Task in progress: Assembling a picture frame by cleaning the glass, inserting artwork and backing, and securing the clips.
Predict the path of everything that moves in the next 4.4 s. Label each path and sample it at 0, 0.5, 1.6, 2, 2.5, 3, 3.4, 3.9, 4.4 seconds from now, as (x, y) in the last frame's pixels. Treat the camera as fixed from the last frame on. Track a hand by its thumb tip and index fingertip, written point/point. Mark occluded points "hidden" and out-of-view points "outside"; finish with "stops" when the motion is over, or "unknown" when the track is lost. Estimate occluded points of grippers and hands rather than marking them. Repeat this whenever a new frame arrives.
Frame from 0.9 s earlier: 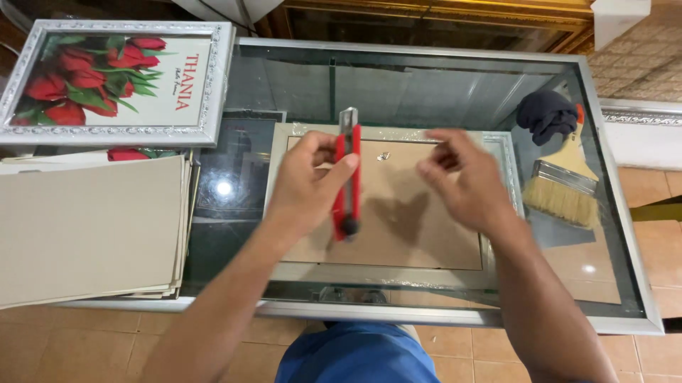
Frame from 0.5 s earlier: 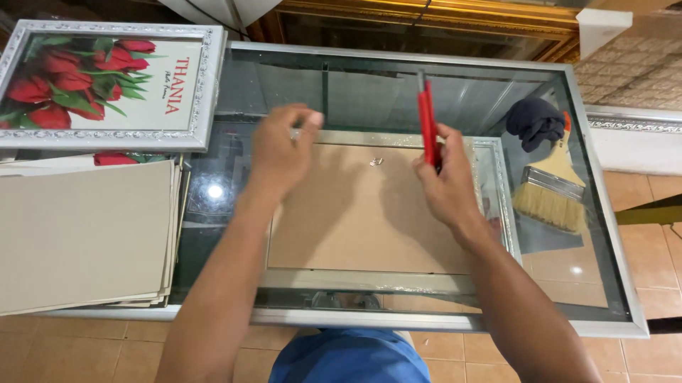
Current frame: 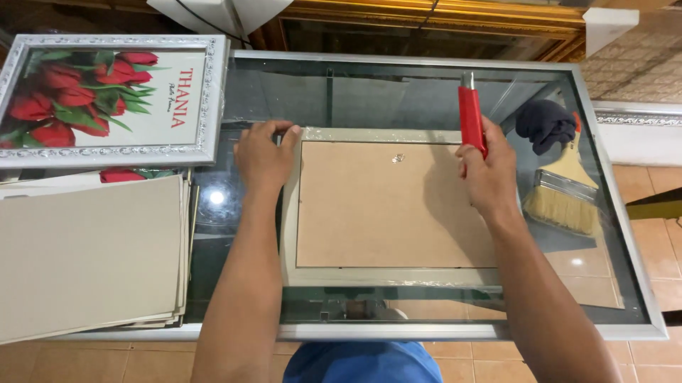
red utility knife: (471, 122) (339, 161) (342, 142) (437, 143) (512, 153) (514, 162) (547, 272) (351, 169) (325, 234)
right hand: (464, 150)/(466, 119) (351, 169)/(332, 145) (366, 145)/(333, 139) (456, 147)/(429, 140) (529, 167)/(511, 150) (529, 173)/(515, 151) (568, 271)/(554, 259) (360, 182)/(349, 156) (337, 244)/(322, 217)

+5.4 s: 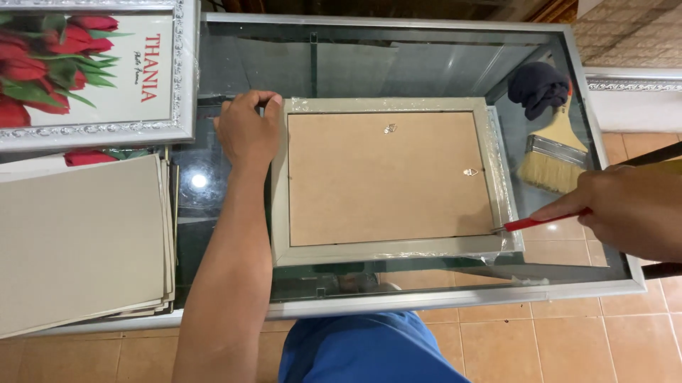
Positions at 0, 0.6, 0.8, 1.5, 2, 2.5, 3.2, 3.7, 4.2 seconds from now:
red utility knife: (538, 221) (485, 73) (484, 79) (407, 110) (307, 118) (223, 176) stops
plastic-wrapped picture frame with brown backing: (388, 177) (384, 173) (385, 176) (389, 172) (389, 172) (381, 182) (386, 178) (386, 180) (382, 192)
left hand: (279, 99)/(275, 102) (286, 104)/(276, 97) (285, 106)/(273, 102) (340, 137)/(342, 132) (310, 120)/(311, 121) (230, 168)/(203, 149) (320, 118)/(317, 113) (317, 115)/(316, 113) (281, 175)/(270, 170)
right hand: (580, 218)/(531, 220) (489, 96)/(495, 64) (484, 106)/(489, 74) (433, 155)/(421, 118) (421, 168)/(417, 122) (461, 132)/(465, 117) (440, 120)/(443, 113) (441, 119)/(443, 112) (472, 172)/(483, 174)

